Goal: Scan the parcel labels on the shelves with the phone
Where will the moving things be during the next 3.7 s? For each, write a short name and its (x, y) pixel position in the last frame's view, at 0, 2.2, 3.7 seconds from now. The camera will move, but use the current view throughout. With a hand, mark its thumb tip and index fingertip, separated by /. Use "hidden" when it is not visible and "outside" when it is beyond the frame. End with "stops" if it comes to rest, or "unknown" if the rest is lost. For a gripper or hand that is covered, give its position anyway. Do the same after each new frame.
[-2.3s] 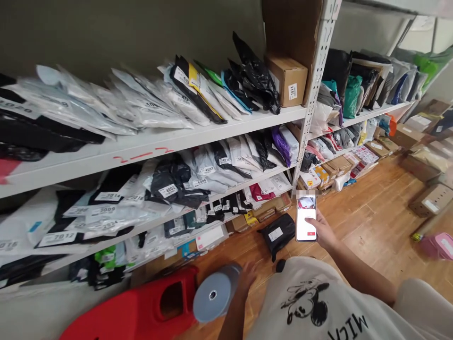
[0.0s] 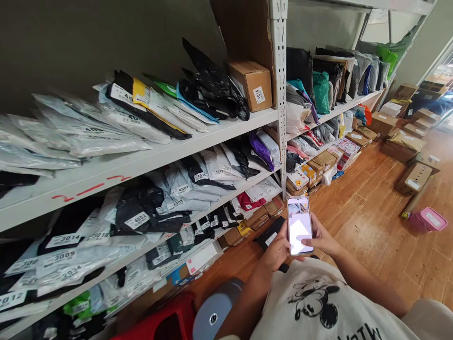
smartphone: (299, 226) (300, 246) (286, 250)
black plastic parcel with white label: (272, 236) (277, 243) (280, 254)
left hand: (291, 248)/(290, 213) (286, 250)/(285, 256) (291, 274)/(288, 276)
right hand: (302, 240)/(301, 215) (297, 244)/(298, 250) (288, 250)/(282, 248)

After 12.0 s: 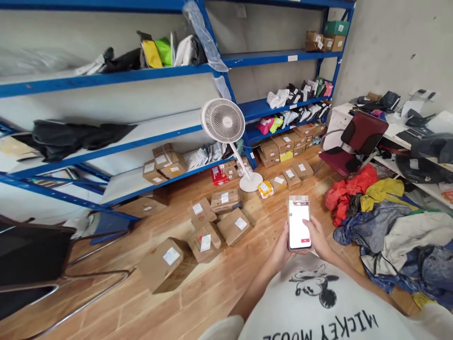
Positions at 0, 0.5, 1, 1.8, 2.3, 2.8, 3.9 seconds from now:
smartphone: (299, 223) (298, 221) (297, 221) (296, 221) (298, 220) (291, 218) (309, 147)
left hand: (291, 221)/(296, 215) (290, 222)/(294, 213) (287, 220)/(295, 214) (296, 229)/(290, 214) (295, 244)/(292, 212) (285, 235)/(286, 208) (305, 146)/(304, 149)

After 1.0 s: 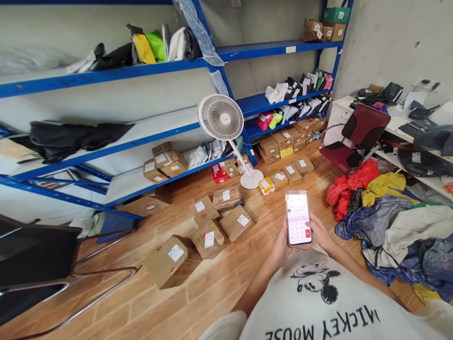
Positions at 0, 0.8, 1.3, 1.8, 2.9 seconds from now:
smartphone: (298, 218) (297, 218) (299, 217) (292, 216) (309, 143)
left hand: (288, 218)/(296, 211) (297, 227)/(291, 211) (296, 241)/(293, 209) (286, 232)/(287, 206) (305, 142)/(305, 145)

